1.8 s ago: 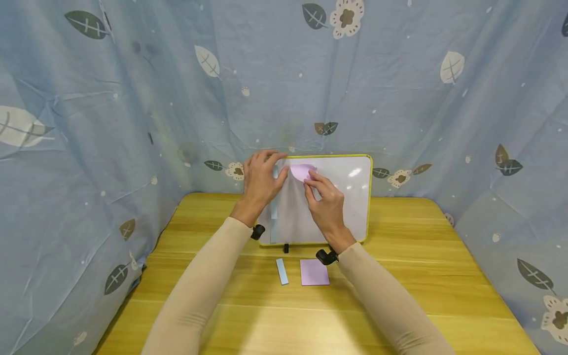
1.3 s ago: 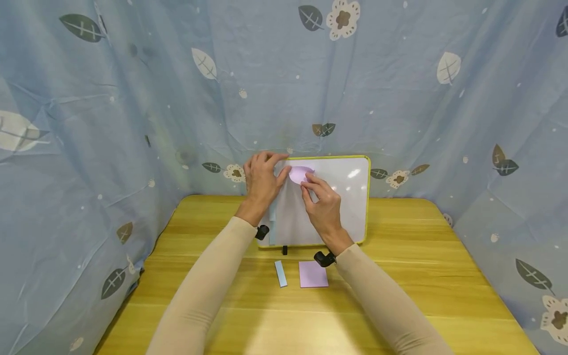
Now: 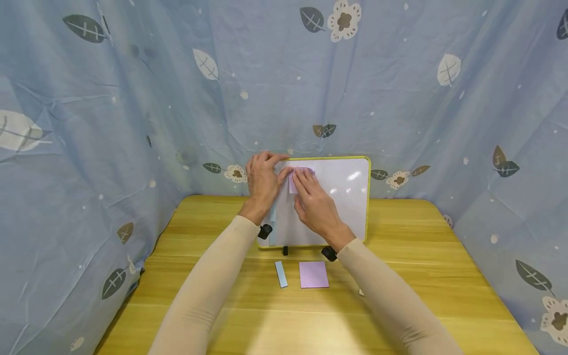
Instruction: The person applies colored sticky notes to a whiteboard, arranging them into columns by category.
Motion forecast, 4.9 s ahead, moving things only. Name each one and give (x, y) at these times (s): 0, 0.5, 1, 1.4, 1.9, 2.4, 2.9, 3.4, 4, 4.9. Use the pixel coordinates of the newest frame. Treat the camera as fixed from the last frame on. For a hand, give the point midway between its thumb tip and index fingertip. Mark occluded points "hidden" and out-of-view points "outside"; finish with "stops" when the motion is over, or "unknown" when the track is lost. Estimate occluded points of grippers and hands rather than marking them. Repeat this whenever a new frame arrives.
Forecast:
left hand: (288, 162) (288, 162) (287, 162) (287, 164) (285, 169) (288, 189) (294, 216) (299, 244) (301, 273) (302, 280)
right hand: (293, 186) (294, 188) (312, 185) (314, 190) (317, 197) (320, 210) (322, 222) (319, 233) (309, 248) (308, 271)

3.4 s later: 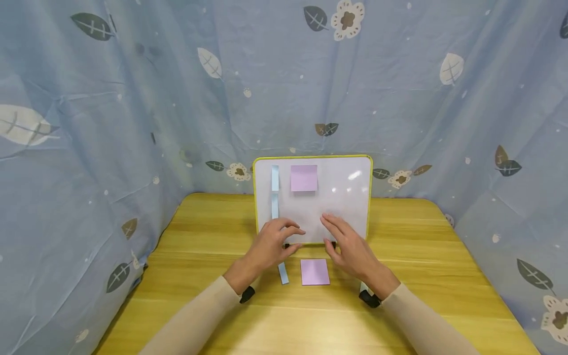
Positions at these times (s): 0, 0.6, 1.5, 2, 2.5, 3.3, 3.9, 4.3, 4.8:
left hand: (301, 241) (302, 271) stops
right hand: (321, 230) (311, 245) (310, 268) (311, 278) (312, 278) (310, 273) (311, 270) (313, 268) (315, 264)

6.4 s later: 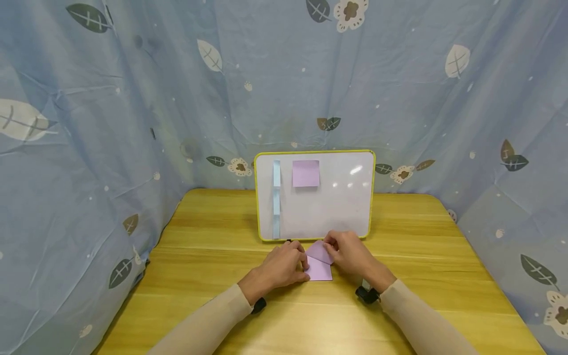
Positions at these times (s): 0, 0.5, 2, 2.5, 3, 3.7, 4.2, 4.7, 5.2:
purple square sticky note: (321, 252) (324, 249) (339, 208) (334, 206) (327, 207) (322, 207) (315, 203) (308, 200) (306, 199)
left hand: (305, 277) (304, 278) (305, 278) (305, 276) (306, 266) (291, 200) (286, 165) stops
right hand: (322, 248) (328, 242) (344, 217) (338, 217) (331, 218) (326, 216) (318, 213) (308, 209) (306, 208)

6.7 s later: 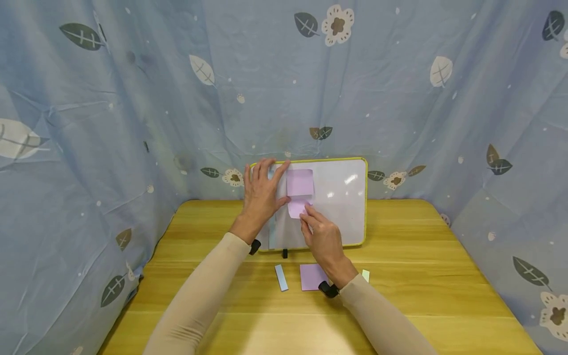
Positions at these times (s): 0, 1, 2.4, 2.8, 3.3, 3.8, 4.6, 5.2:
left hand: (287, 180) (286, 182) (287, 185) (287, 186) (289, 196) (299, 233) (297, 280) (298, 285)
right hand: (298, 218) (288, 223) (316, 221) (318, 224) (316, 236) (308, 261) (312, 283) (312, 285)

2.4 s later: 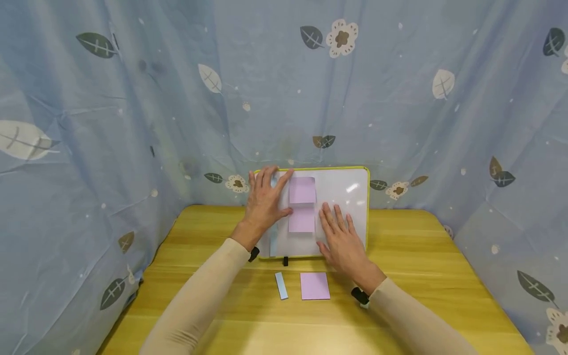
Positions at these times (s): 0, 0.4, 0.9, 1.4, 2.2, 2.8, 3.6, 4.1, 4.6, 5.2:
left hand: (289, 191) (290, 192) (291, 202) (301, 240) (298, 287) (299, 292) (300, 292) stops
right hand: (317, 227) (320, 230) (317, 242) (309, 268) (312, 290) (312, 292) (313, 292) (314, 292) (313, 293) (311, 284)

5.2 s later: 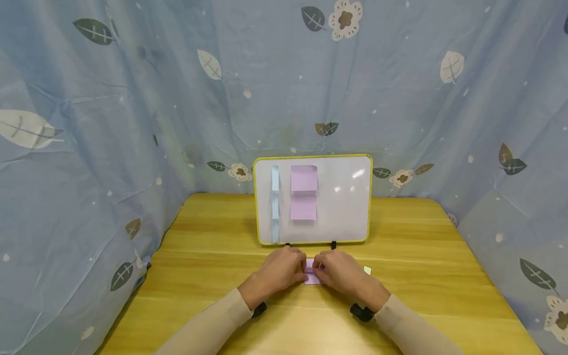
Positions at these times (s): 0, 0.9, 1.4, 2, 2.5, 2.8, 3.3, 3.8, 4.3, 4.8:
purple square sticky note: (311, 265) (317, 260) (318, 259) (323, 255) (327, 253) (332, 247) (334, 231) (323, 237) (320, 234) (311, 230)
left hand: (303, 276) (303, 272) (305, 278) (305, 278) (304, 280) (304, 279) (304, 279) (305, 279) (294, 245) (272, 218)
right hand: (312, 272) (319, 260) (320, 257) (326, 251) (331, 247) (337, 242) (339, 232) (329, 239) (323, 239) (315, 236)

